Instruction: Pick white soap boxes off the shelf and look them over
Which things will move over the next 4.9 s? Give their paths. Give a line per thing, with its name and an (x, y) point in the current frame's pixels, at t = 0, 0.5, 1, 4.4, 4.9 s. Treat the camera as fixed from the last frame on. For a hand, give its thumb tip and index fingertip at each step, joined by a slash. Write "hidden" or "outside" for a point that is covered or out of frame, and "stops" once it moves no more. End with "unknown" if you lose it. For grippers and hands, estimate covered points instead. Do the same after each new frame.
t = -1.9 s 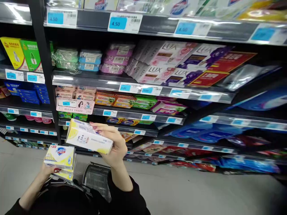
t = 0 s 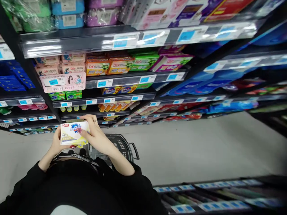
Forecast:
stack of white and yellow soap boxes: (75, 143) (109, 139) (111, 149) hidden hidden
white and yellow soap box: (75, 133) (118, 147) (115, 153) hidden hidden
left hand: (74, 144)/(66, 129) (111, 144)/(115, 135) (110, 152)/(113, 149) unknown
right hand: (77, 132)/(78, 122) (116, 149)/(127, 139) (112, 154)/(117, 153) outside unknown

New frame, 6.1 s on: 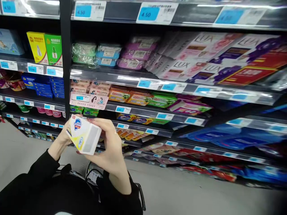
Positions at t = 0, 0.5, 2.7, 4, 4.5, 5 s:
white and yellow soap box: (83, 134) (85, 136) (64, 145) (74, 145) (76, 143) (78, 141)
white and yellow soap box: hidden hidden outside (85, 141) (90, 152) (106, 142)
right hand: (80, 148)/(90, 122) (87, 148)/(96, 127) outside (88, 148)/(91, 140) (91, 158)/(95, 165) unknown

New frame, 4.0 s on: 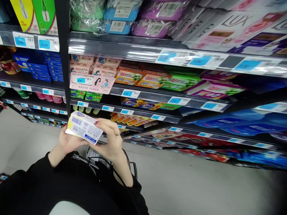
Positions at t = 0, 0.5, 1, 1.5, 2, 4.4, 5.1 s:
white and yellow soap box: (74, 131) (76, 129) (78, 127) (78, 127) (78, 126) hidden hidden
white and yellow soap box: (85, 127) (91, 138) (109, 128) (130, 116) (114, 105) (71, 127) (79, 130)
white and yellow soap box: hidden hidden hidden hidden hidden outside (120, 122)
right hand: (88, 135)/(92, 127) (91, 144)/(96, 152) unknown

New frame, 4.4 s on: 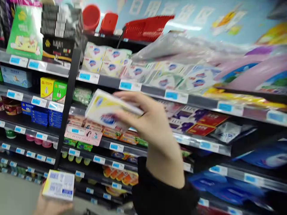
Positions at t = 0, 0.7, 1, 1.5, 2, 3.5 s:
white and yellow soap box: (59, 185) (68, 192) (67, 192) (67, 191) (68, 192) (65, 189)
white and yellow soap box: (112, 112) (111, 188) (110, 181) (108, 172) (112, 160) (69, 178)
left hand: (49, 179)/(64, 177) (57, 180)/(76, 182) (56, 181)/(75, 180) (57, 178)/(76, 180) (57, 180)/(77, 182) (51, 183)/(68, 173)
right hand: (110, 108)/(110, 98) (111, 179)/(102, 169) (115, 175)/(104, 165) (110, 173)/(108, 161) (109, 168)/(102, 150) (69, 184)/(79, 167)

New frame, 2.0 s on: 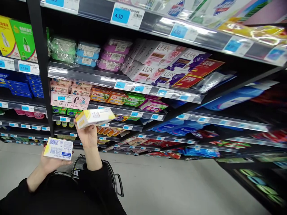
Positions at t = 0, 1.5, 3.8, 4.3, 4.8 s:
white and yellow soap box: (95, 118) (58, 139) hidden (52, 143) (58, 147)
white and yellow soap box: hidden hidden outside (64, 113) (78, 119)
left hand: (48, 142)/(66, 141) (42, 145)/(58, 136) unknown
right hand: (91, 124)/(87, 111) (57, 143)/(67, 129) outside (68, 119)/(66, 110) (79, 114)/(79, 109)

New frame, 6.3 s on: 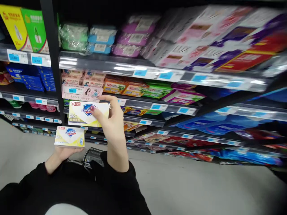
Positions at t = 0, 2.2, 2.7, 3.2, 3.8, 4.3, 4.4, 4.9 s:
white and yellow soap box: (89, 114) hidden hidden hidden (66, 137) (65, 136) stops
white and yellow soap box: hidden outside hidden hidden (81, 125) (83, 106) (85, 105) (95, 105)
right hand: (87, 109)/(94, 103) outside outside (76, 60)/(72, 56) (80, 130)/(80, 117) (90, 109)/(81, 102) (91, 107)/(84, 100) (91, 111)/(96, 98)

